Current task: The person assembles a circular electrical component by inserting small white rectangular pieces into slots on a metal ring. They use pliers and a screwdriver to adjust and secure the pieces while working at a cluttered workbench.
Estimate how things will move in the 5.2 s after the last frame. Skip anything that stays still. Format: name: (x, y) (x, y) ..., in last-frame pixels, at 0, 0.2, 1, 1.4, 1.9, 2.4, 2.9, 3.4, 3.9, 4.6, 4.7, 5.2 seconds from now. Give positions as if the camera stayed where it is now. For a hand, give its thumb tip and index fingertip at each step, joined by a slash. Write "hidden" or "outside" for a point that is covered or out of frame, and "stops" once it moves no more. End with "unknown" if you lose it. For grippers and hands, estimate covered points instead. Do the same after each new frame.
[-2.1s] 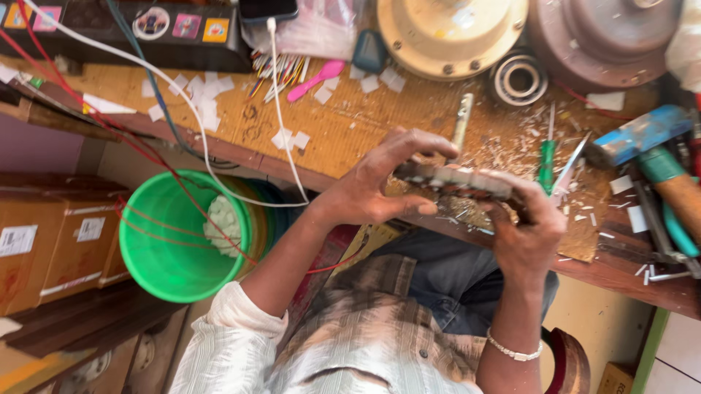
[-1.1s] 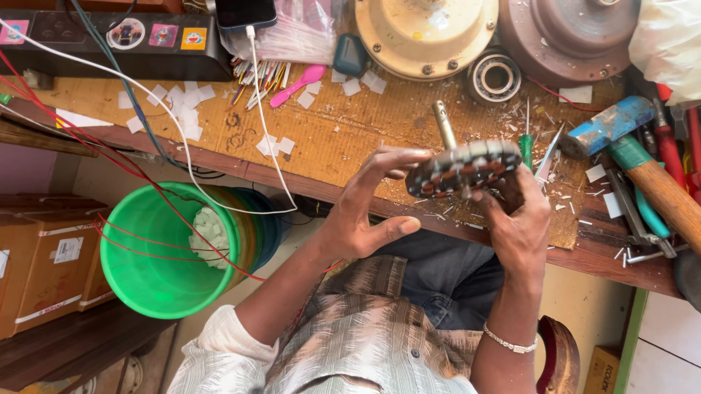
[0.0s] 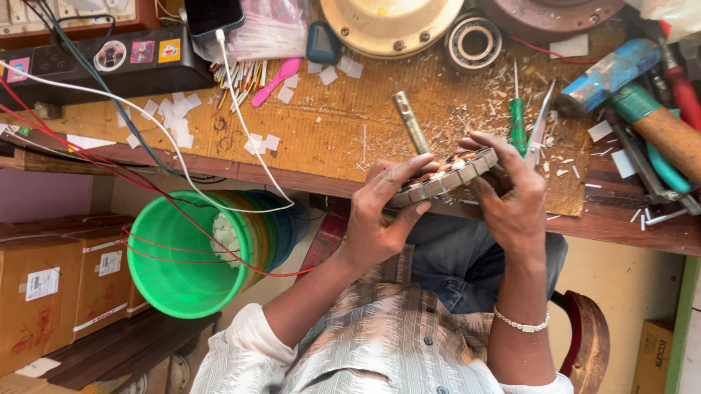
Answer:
round metal stator with copper coils and shaft: (444, 177) (441, 178) (449, 164) (454, 178) (455, 188) (457, 191) (437, 158) (438, 182) (432, 191) (427, 204) (420, 203) (427, 216)
green-handled screwdriver: (517, 109) (517, 109) (502, 223) (489, 227) (470, 238) (474, 238) (498, 244) (529, 111) (466, 128) (480, 157) (489, 136) (492, 85)
left hand: (428, 205)/(426, 156) (428, 201)/(429, 158) (452, 185)/(452, 144) (461, 198)/(455, 166) (461, 209)/(445, 190) (460, 211)/(448, 189) (427, 169)/(425, 137) (412, 194)/(428, 174) (412, 200)/(424, 179) (406, 217)/(406, 184) (408, 220)/(397, 179) (415, 241)/(433, 237)
right hand: (467, 174)/(476, 131) (514, 145)/(511, 125) (497, 227)/(514, 189) (475, 226)/(487, 198) (458, 253)/(469, 218) (473, 249)/(483, 213) (517, 240)/(503, 215) (558, 91)/(523, 83) (486, 105)/(464, 98) (496, 127)/(468, 129) (485, 114)/(484, 118) (457, 246)/(453, 229)

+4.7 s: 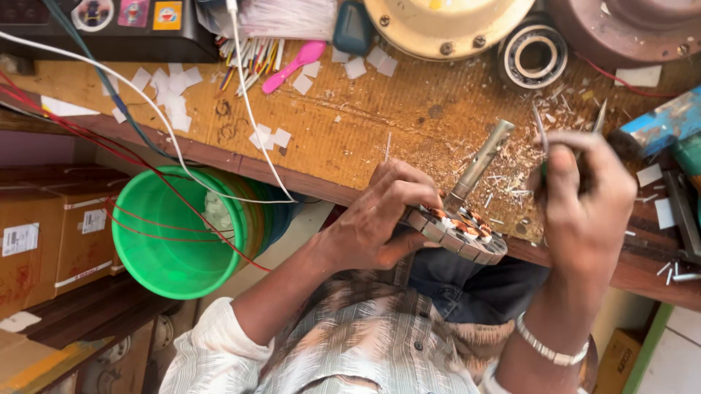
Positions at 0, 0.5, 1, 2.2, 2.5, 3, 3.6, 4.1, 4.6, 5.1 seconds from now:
round metal stator with copper coils and shaft: (455, 232) (456, 241) (456, 235) (470, 199) (486, 202) (470, 194) (482, 188) (498, 194) (500, 198) (501, 203)
green-handled screwdriver: (547, 164) (567, 110) stops
blue-headed hammer with wooden handle: (688, 153) (688, 153) (688, 153) outside (686, 187) (650, 179) stops
teal-handled pliers: outside outside outside outside outside outside (683, 324) (470, 263) (467, 264) (464, 275)
left hand: (437, 245)/(434, 204) (439, 266)/(464, 271) (442, 261)/(488, 298) (431, 204)/(466, 166) (480, 261)/(498, 144) (470, 212)/(485, 132) (475, 197)/(512, 127) (464, 203)/(522, 155) (465, 204)/(521, 152) (465, 191)/(536, 188)
right hand: (552, 144)/(543, 141) (485, 278)/(482, 257) (495, 287)/(490, 261) outside (650, 245)/outside (691, 191)/outside (636, 331)/(685, 276) (457, 284)/(494, 238) (449, 280)/(484, 241) (436, 289)/(467, 258)

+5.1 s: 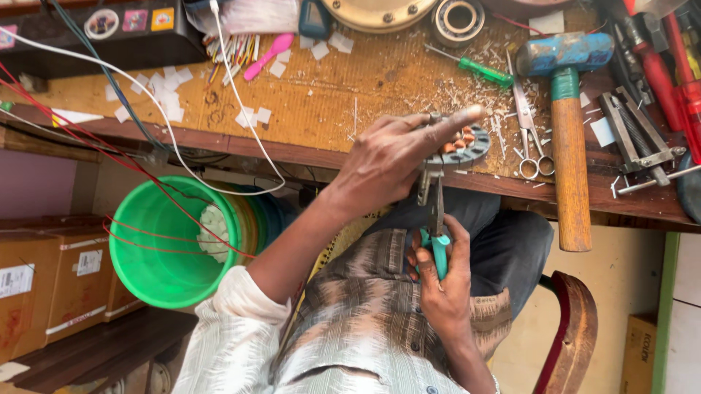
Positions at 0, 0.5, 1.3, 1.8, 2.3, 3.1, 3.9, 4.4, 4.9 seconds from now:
round metal stator with copper coils and shaft: (447, 148) (376, 126) (408, 98) (429, 79) stops
teal-handled pliers: (438, 235) (455, 156) (467, 129) (474, 111) stops
steel scissors: (525, 115) (525, 115) (525, 115) (525, 115) (525, 115) (528, 154) (435, 252) (433, 258) (449, 279)
small white paper piece: (263, 115) (263, 115) (263, 115) (263, 115) (263, 115) (347, 189) (425, 206) (422, 217) (424, 213)
left hand: (421, 152)/(460, 113) (354, 145)/(372, 89) unknown
right hand: (417, 252)/(438, 221) (453, 169)/(466, 135) (429, 191)/(426, 186) (423, 267)/(424, 260) (581, 212)/(604, 201) (531, 208)/(557, 174) (428, 316)/(417, 278) (427, 326)/(418, 292) (439, 328)/(439, 297)

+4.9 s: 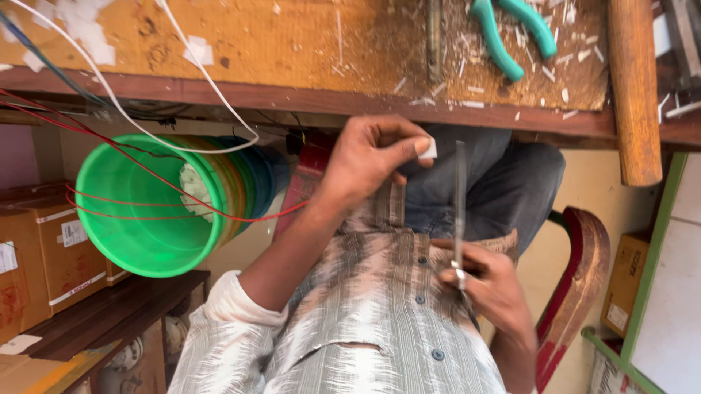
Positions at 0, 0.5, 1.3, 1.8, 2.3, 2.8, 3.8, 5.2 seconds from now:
steel scissors: (459, 224) (598, 36) (548, 3) stops
small white paper piece: (428, 148) (424, 171) (463, 170) (466, 166) (472, 163) (464, 170) (450, 191) (490, 181)
left hand: (421, 145)/(426, 143) (414, 170)/(419, 165) (454, 170)/(452, 164) (456, 170)/(451, 168) (470, 169)/(472, 153) (450, 180)/(450, 170) (443, 205)/(437, 196) (473, 158)/(490, 92)
right hand: (445, 272)/(444, 238) (596, 108)/(629, 105) (467, 174)/(474, 163) (472, 172)/(486, 161) (494, 171)/(484, 159) (462, 173)/(474, 169) (456, 191)/(454, 176) (502, 185)/(495, 177)

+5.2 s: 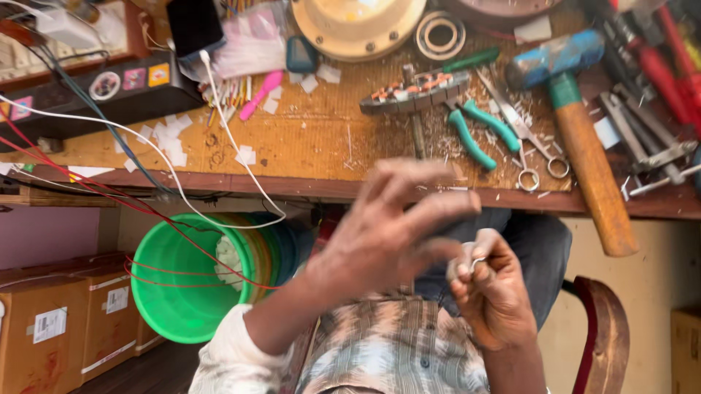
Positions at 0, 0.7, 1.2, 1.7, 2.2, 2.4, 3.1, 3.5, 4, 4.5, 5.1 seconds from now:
round metal stator with copper coils and shaft: (416, 93) (414, 120) (402, 121) (399, 115) (387, 124) (391, 124) (388, 143) (401, 132) (400, 131) (393, 133) (390, 139)
small white paper piece: (476, 264) (424, 153) (421, 148) (417, 164) (442, 143) (426, 138) (419, 150) (416, 141) (414, 145) (412, 147) (404, 148)
left hand: (450, 249)/(453, 205) (407, 130)/(408, 98) (405, 140)/(411, 100) (403, 133)/(413, 103) (410, 135)/(412, 106) (411, 138)/(415, 106) (409, 162)/(415, 116) (406, 155)/(411, 127) (410, 157)/(406, 128) (411, 160)/(400, 138) (407, 160)/(391, 147)
right hand: (486, 268)/(482, 260) (434, 151)/(437, 149) (422, 145)/(431, 142) (420, 158)/(435, 157) (436, 139)/(452, 136) (431, 139)/(439, 134) (427, 157)/(431, 146) (428, 143)/(429, 136) (431, 148)/(421, 139) (424, 155)/(414, 142) (426, 155)/(405, 147)

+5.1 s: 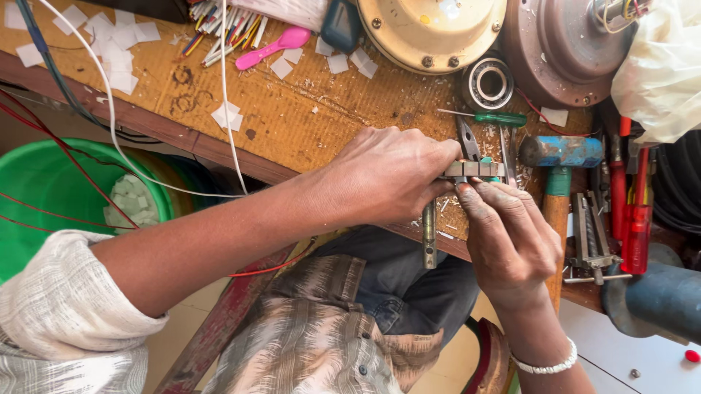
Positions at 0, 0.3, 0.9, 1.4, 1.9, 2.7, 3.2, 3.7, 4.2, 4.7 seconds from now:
round metal stator with copper coils and shaft: (462, 171) (460, 175) (453, 170) (450, 168) (434, 199) (429, 206) (427, 205) (440, 211) (430, 212) (427, 205)
left hand: (447, 189)/(432, 167) (444, 191)/(434, 169) (447, 193)/(432, 170) (438, 196)/(429, 172) (436, 238)/(450, 173) (428, 229)/(430, 199) (428, 236)/(430, 207) (429, 230)/(441, 176) (418, 222)/(421, 167) (424, 231)/(438, 180)
right hand: (477, 196)/(468, 182) (469, 197)/(466, 187) (469, 187)/(465, 179) (463, 182)/(460, 178) (437, 217)/(465, 171) (432, 231)/(447, 196) (430, 229)/(446, 202) (443, 227)/(459, 204) (445, 232)/(451, 205) (439, 236)/(442, 204)

